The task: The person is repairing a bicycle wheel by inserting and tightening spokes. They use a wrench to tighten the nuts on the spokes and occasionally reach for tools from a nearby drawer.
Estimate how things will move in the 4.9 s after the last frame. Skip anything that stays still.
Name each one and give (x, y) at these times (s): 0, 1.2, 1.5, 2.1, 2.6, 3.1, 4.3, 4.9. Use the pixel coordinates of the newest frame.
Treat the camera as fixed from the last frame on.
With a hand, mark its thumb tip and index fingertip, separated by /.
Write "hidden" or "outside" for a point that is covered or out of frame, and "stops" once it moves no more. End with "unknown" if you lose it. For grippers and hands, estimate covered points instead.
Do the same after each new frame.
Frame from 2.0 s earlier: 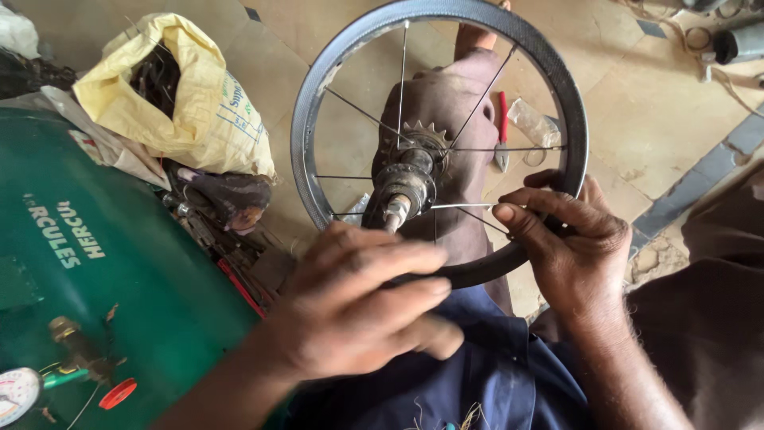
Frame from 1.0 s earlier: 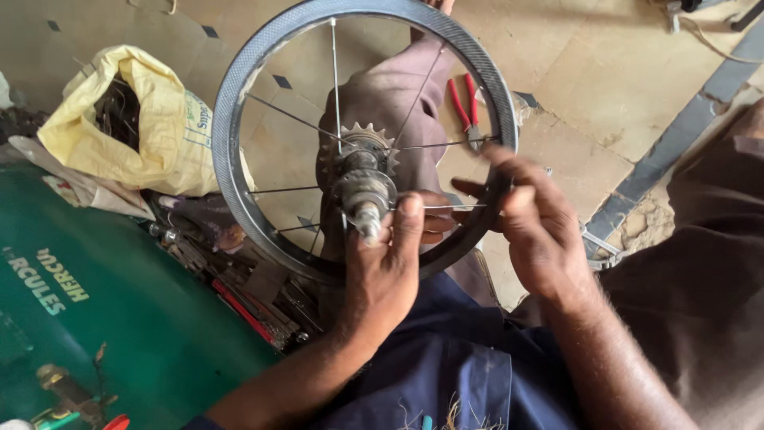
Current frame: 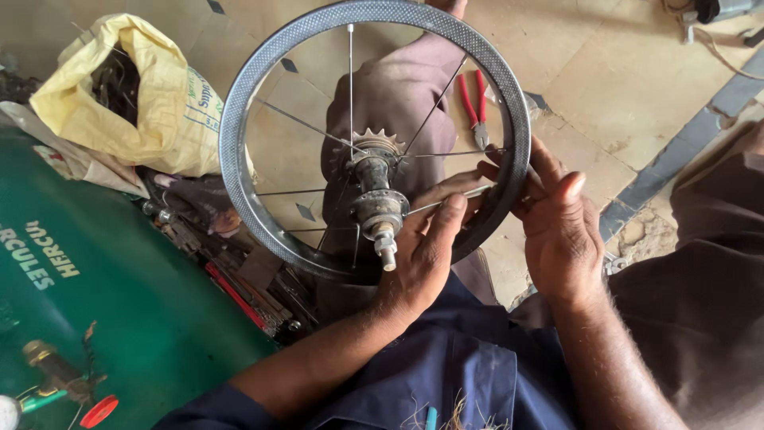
small bicycle wheel with hub and sprocket: (375, 143) (331, 186) (353, 161) (408, 129) (408, 126) (404, 131) (388, 135) (393, 144)
left hand: (457, 199)/(478, 183) (449, 232)/(458, 216) (460, 224)/(475, 205) (483, 212)/(502, 203) (486, 208)/(505, 196) (484, 207)/(505, 198) (458, 223)/(475, 216) (466, 226)/(482, 215)
right hand: (584, 180)/(520, 134) (504, 207)/(502, 199) (518, 167)/(519, 163) (535, 216)/(533, 202) (532, 212)/(543, 188) (531, 218)/(536, 200) (513, 234)/(524, 219) (515, 238)/(526, 217)

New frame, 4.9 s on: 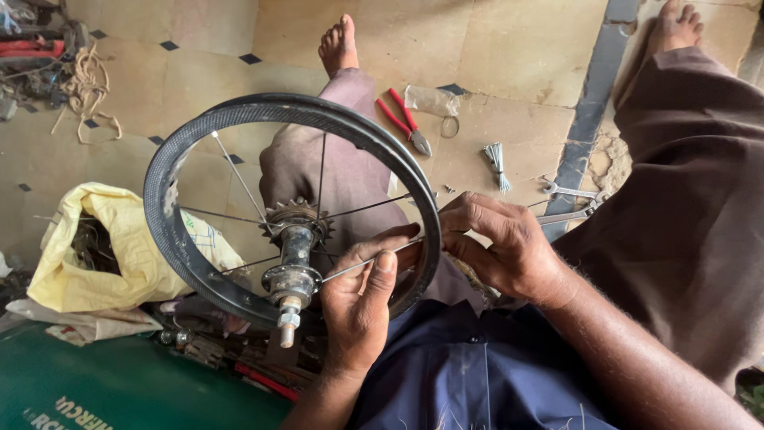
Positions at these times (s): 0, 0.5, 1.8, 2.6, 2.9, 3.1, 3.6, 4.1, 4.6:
small bicycle wheel with hub and sprocket: (292, 217) (296, 215) (309, 217) (279, 240) (275, 252) (273, 258) (289, 237) (306, 227) (304, 229)
bundle of silver spokes: (497, 166) (497, 166) (497, 166) (497, 166) (497, 166) (499, 159) (485, 78) (423, 251) (432, 248)
left hand: (389, 255)/(403, 238) (394, 257)/(410, 239) (404, 257)/(417, 239) (390, 266)/(416, 251) (382, 293)/(406, 278) (390, 289)/(412, 277) (394, 250)/(411, 235) (418, 250)/(414, 228) (407, 249)/(410, 231)
right hand: (440, 245)/(437, 224) (444, 245)/(443, 228) (452, 244)/(456, 226) (506, 134)/(513, 140) (506, 160)/(516, 157) (503, 172)/(508, 171) (494, 89)/(498, 77) (435, 271)/(438, 246) (445, 269)/(467, 254)

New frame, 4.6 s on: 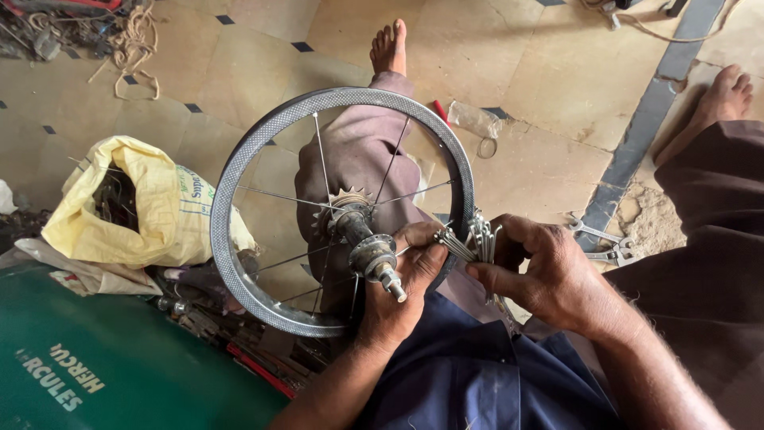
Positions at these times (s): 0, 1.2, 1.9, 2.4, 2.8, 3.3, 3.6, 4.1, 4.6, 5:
small bicycle wheel with hub and sprocket: (341, 213) (346, 214) (301, 204) (304, 206) (305, 208) (304, 208) (304, 208) (305, 206) (287, 229) (281, 234)
bundle of silver spokes: (481, 248) (532, 286) (601, 237) (486, 227) stops
pair of silver spokes: hidden (465, 267) (425, 239) (429, 240) (424, 239) (425, 239) (426, 238) (425, 238) (532, 112) (533, 192)
left hand: (440, 250)/(444, 233) (441, 252)/(445, 250) (387, 222)/(396, 228) (393, 226)/(403, 230) (397, 228)/(405, 230) (396, 229)/(403, 230) (396, 229)/(405, 231) (401, 233)/(406, 232) (382, 261)/(389, 240) (363, 295)/(384, 264)
right hand: (476, 276)/(499, 265) (511, 302)/(524, 292) (590, 283)/(621, 291) (509, 250)/(496, 273) (492, 252)/(487, 266) (494, 232)/(474, 230) (490, 239)/(474, 237) (458, 256)/(452, 242) (535, 134)/(537, 138) (527, 205)/(534, 211)

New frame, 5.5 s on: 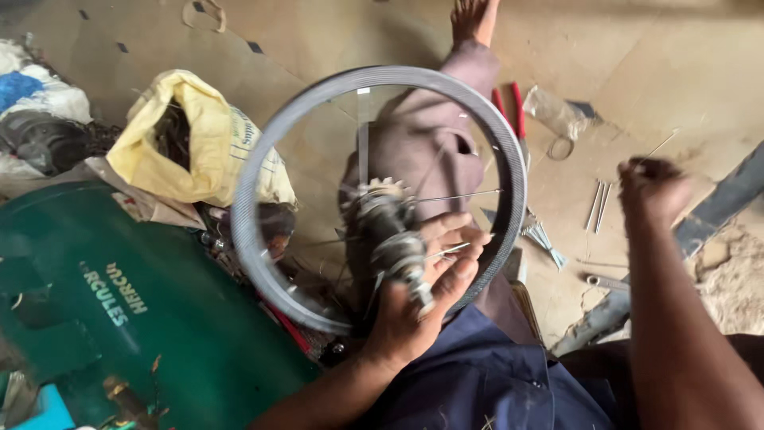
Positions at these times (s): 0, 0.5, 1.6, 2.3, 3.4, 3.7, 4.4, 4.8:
small bicycle wheel with hub and sprocket: (380, 203) (398, 201) (400, 199) (398, 203) (401, 212) stops
single silver spoke: (658, 147) (584, 219) (428, 285) (437, 270) (438, 230) (437, 231) (447, 232) (446, 228)
left hand: (466, 267)/(462, 225) (458, 280)/(461, 223) (461, 290)/(460, 265) (462, 300)/(450, 219) (412, 306)/(425, 227) (431, 311)/(432, 227) (444, 304)/(448, 233) (442, 308)/(440, 233)
right hand: (622, 161)/(630, 159) (594, 196)/(737, 73) (463, 272)/(504, 270) (476, 252)/(521, 231) (503, 206)/(500, 202) (498, 210)/(493, 205) (505, 199)/(487, 194) (497, 202)/(486, 197)

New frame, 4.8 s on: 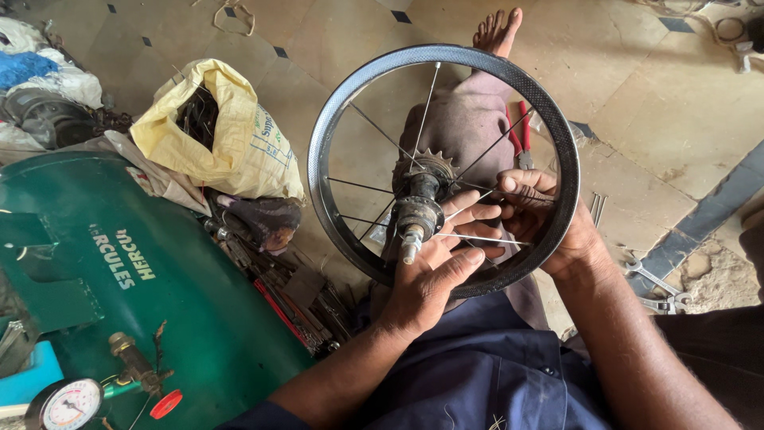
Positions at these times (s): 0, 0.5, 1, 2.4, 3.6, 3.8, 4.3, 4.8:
small bicycle wheel with hub and sprocket: (444, 171) (443, 171) (444, 170) (444, 168) (452, 154) (397, 158) (459, 171) (449, 168)
single silver spoke: (468, 207) (466, 208) (466, 209) hidden hidden hidden (466, 264) (442, 259)
left hand: (477, 255)/(474, 193) (479, 255)/(476, 196) (483, 254)/(479, 195) (484, 256)/(484, 230) (439, 236)/(432, 208) (426, 242)/(420, 210) (430, 270)/(447, 228) (451, 263)/(453, 254)
right hand: (516, 182)/(506, 179) (514, 190)/(503, 181) (514, 189)/(502, 181) (478, 231)/(468, 204) (447, 233)/(436, 205) (453, 270)/(436, 251) (461, 328)/(458, 307) (541, 242)/(581, 210)

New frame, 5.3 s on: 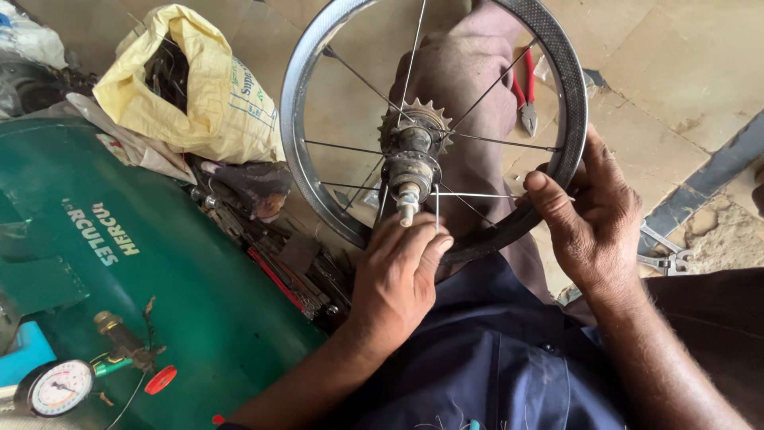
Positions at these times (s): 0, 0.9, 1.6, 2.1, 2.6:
small bicycle wheel with hub and sprocket: (433, 125) (445, 113) (434, 115) stops
single silver spoke: (437, 213) (463, 206) (452, 194) stops
left hand: (449, 238)/(439, 227) (477, 220)/(470, 219) (460, 210)/(456, 199) (466, 202)/(464, 202) (467, 205)/(466, 211)
right hand: (532, 180)/(567, 120) (550, 162)/(579, 106) (537, 162)/(567, 98) (534, 167)/(574, 91) (554, 163)/(576, 101)

